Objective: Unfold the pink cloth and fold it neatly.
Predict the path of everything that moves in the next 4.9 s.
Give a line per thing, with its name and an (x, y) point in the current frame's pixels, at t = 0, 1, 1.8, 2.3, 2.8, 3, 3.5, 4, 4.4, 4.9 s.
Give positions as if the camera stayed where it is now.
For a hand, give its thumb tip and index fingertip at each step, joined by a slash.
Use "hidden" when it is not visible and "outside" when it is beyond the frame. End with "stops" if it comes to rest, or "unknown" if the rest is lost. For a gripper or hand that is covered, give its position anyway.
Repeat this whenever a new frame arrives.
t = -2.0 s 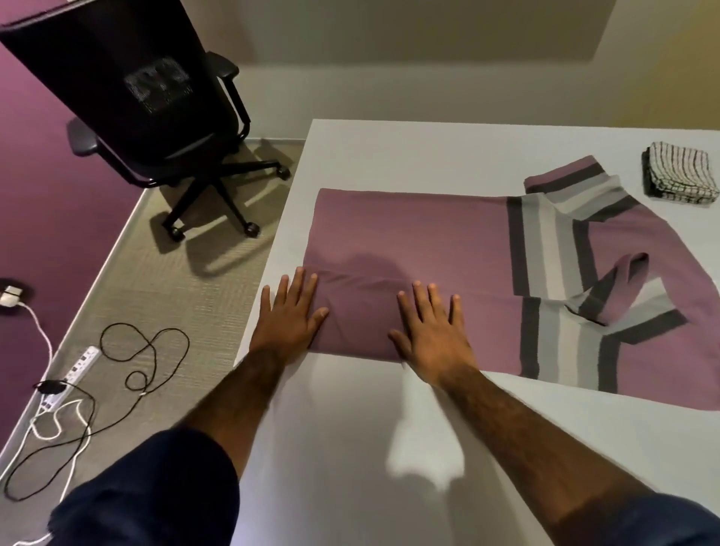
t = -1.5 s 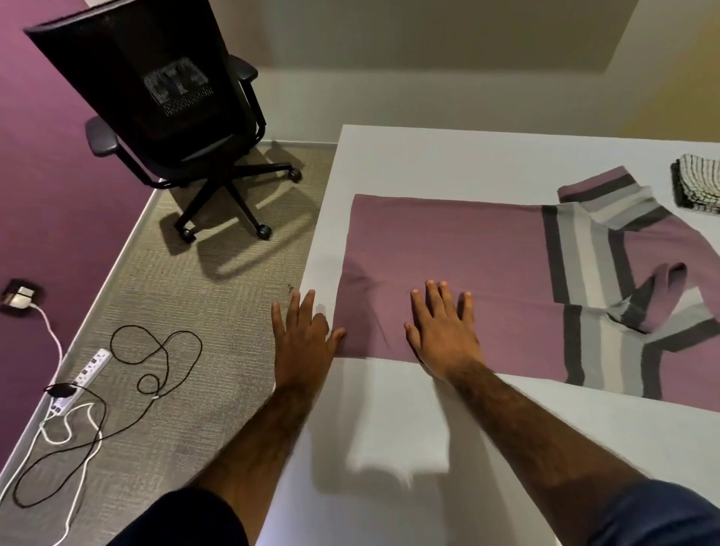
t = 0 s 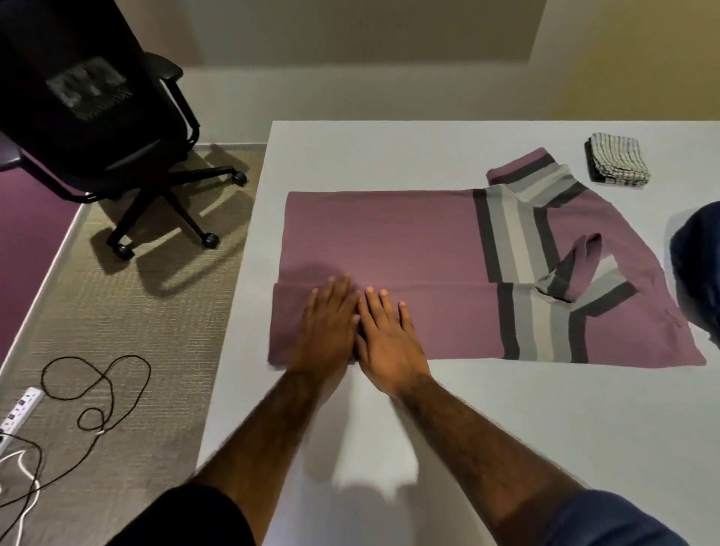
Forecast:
pink shirt with grey stripes: (478, 276) (478, 276) (465, 272) (459, 270) (460, 270) (455, 272) (447, 284) (464, 285) stops
left hand: (352, 318)/(350, 291) (434, 311)/(413, 287) (573, 289)/(567, 274) (577, 323)/(581, 299) (606, 318)/(605, 285) (595, 340)/(587, 285) (560, 319)/(534, 277) (393, 294)/(363, 265) (387, 289)/(363, 262) (333, 290)/(315, 262)
right hand: (358, 334)/(364, 298) (637, 310)/(650, 285) (615, 243)/(610, 237) (669, 326)/(665, 312) (651, 328)/(643, 304) (590, 308)/(585, 279) (605, 309)/(622, 281) (607, 310)/(621, 284) (552, 280)/(567, 264) (527, 283)/(541, 255)

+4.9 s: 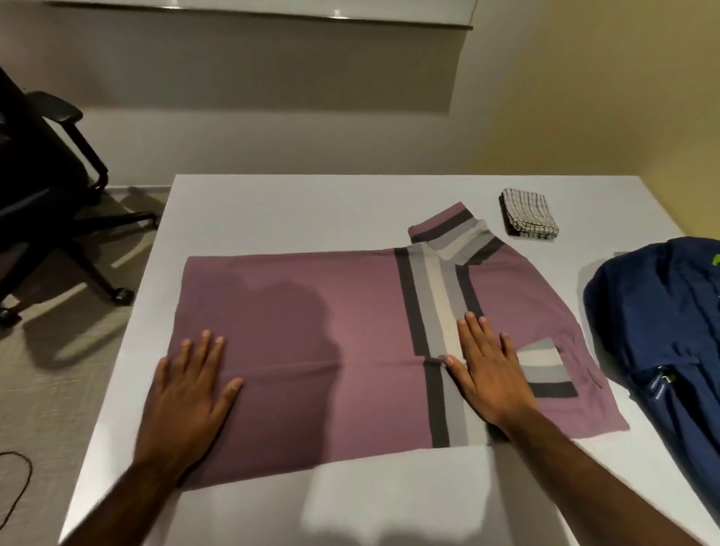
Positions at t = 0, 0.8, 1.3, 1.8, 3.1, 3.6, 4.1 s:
pink shirt with grey stripes: (388, 349) (397, 353) (395, 356) (399, 354) (373, 381) (401, 379) (379, 381)
left hand: (233, 379)/(216, 342) (253, 263)/(242, 237) (231, 263)/(228, 238) (204, 255)/(209, 257) (164, 400)/(167, 386) (338, 346)/(335, 315) (264, 347)/(241, 313)
right hand: (451, 354)/(464, 318) (467, 244)/(451, 209) (465, 235)/(447, 208) (470, 225)/(473, 220) (585, 411)/(577, 392) (409, 353)/(410, 318) (393, 354)/(408, 313)

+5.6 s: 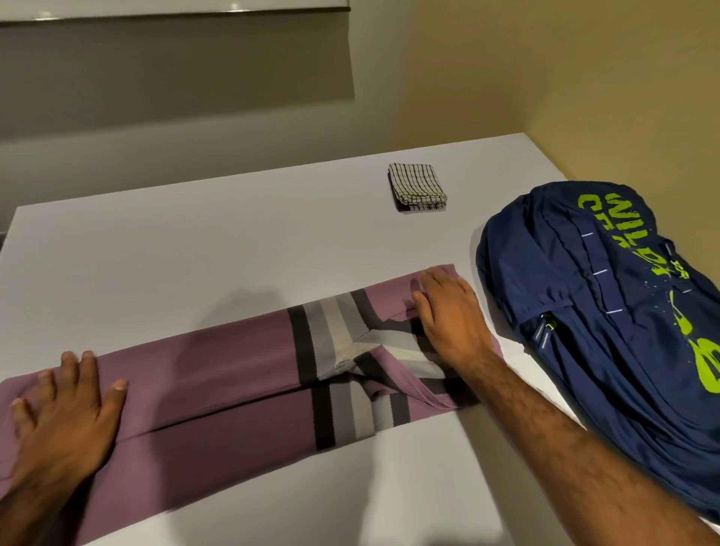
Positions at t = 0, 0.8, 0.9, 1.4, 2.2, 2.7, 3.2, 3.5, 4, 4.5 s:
pink shirt with grey stripes: (253, 394) (265, 389) (265, 389) (266, 395) (273, 395) (322, 373) stops
left hand: (123, 383)/(95, 365) (393, 380)/(391, 363) (391, 376)/(391, 365) (370, 357)/(371, 351) (353, 353)/(338, 314) (183, 396)/(162, 360) (42, 443)/(18, 404) (35, 448)/(7, 411) outside (22, 462)/outside
right hand: (417, 291)/(417, 285) (456, 404)/(449, 385) (460, 405)/(451, 387) (465, 354)/(464, 351) (357, 345)/(372, 307) (384, 338)/(401, 300) (382, 344)/(399, 302) (388, 350)/(405, 304) (318, 366)/(347, 323) (248, 379)/(287, 340)

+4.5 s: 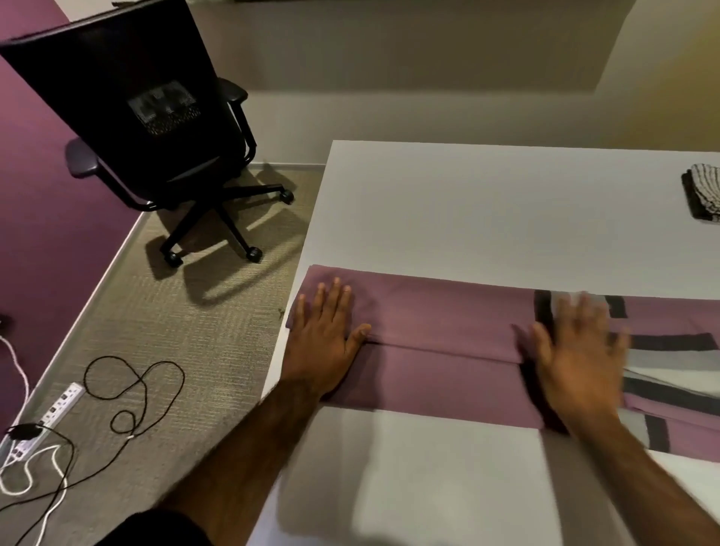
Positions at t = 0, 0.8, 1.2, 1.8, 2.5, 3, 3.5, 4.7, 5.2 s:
pink shirt with grey stripes: (518, 360) (518, 360) (518, 360) (518, 360) (537, 356) (540, 354) (544, 354) (577, 353) (598, 338)
left hand: (364, 325)/(343, 286) (368, 300)/(352, 268) (315, 315)/(313, 279) (292, 311)/(284, 276) (302, 295)/(298, 272) (319, 282)/(319, 315) (320, 263)/(344, 285) (406, 330)/(418, 328) outside
right hand: (551, 329)/(579, 309) (649, 337)/(680, 323) (383, 330)/(410, 293) (306, 323)/(348, 288) (316, 340)/(328, 319) (318, 328)/(325, 296) (322, 309)/(340, 275) (416, 255)/(397, 221) (716, 270)/(706, 212)

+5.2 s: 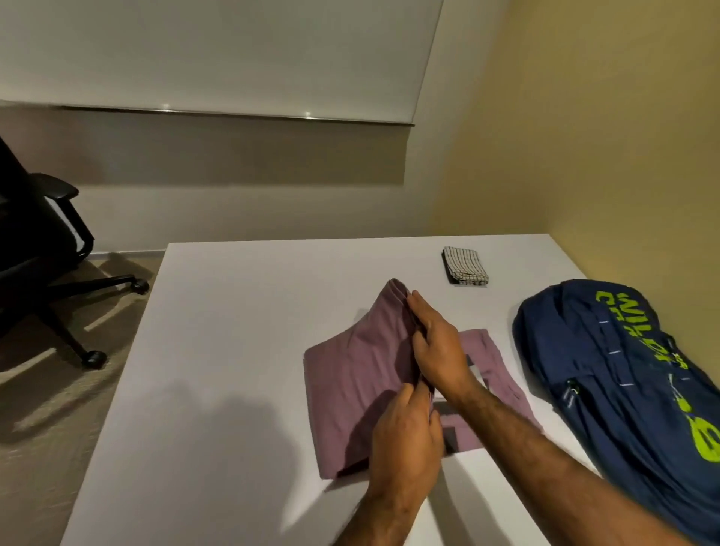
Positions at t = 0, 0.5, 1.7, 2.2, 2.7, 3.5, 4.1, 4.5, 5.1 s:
pink shirt with grey stripes: (399, 388) (418, 401) (426, 404) (426, 404) (426, 404) (426, 404) (428, 411) (442, 406) (461, 400)
left hand: (441, 396)/(437, 368) (536, 420)/(532, 424) (432, 373)/(413, 345) (412, 382)/(381, 356) (393, 394)/(359, 367) (334, 409)/(317, 377) (293, 408)/(275, 373) (330, 396)/(315, 359) (491, 390)/(473, 353)
right hand: (428, 335)/(417, 297) (511, 360)/(501, 334) (457, 363)/(463, 338) (472, 364)/(482, 340) (470, 376)/(479, 352) (403, 397)/(417, 365) (345, 432)/(348, 374) (371, 400)/(366, 357) (490, 365)/(488, 333)

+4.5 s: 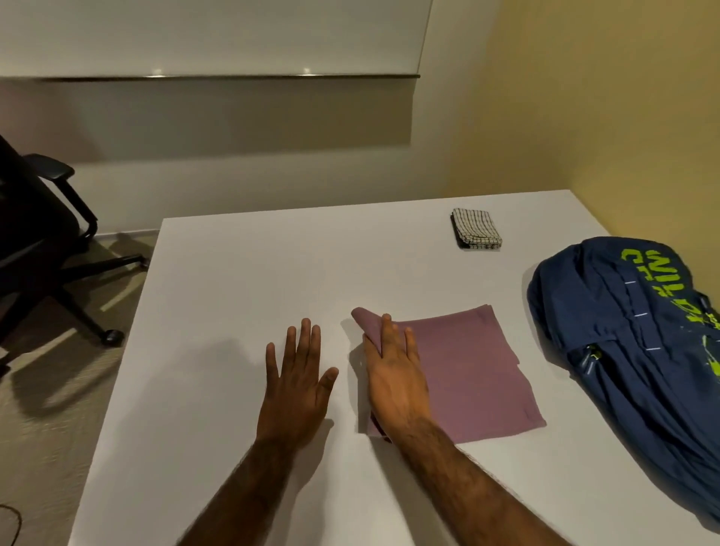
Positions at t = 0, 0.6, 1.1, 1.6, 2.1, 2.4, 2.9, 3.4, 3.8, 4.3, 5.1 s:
pink shirt with grey stripes: (450, 375) (471, 367) (478, 371) (476, 370) (481, 372) (484, 368) (387, 391) (352, 405) (361, 407) stops
left hand: (330, 368)/(314, 331) (502, 357)/(483, 319) (500, 360)/(479, 326) (490, 357)/(476, 325) (491, 355)/(472, 325) (491, 357)/(471, 327) (375, 384)/(364, 349) (342, 402)/(325, 371) (394, 419)/(358, 377) (640, 467)/(583, 378) (684, 375)/(597, 309)
right hand: (374, 371)/(367, 327) (501, 332)/(499, 298) (494, 347)/(516, 308) (500, 337)/(501, 313) (502, 341)/(501, 313) (493, 346)/(505, 317) (385, 366)/(406, 332) (353, 386)/(373, 348) (402, 434)/(438, 373) (677, 455)/(669, 397) outside

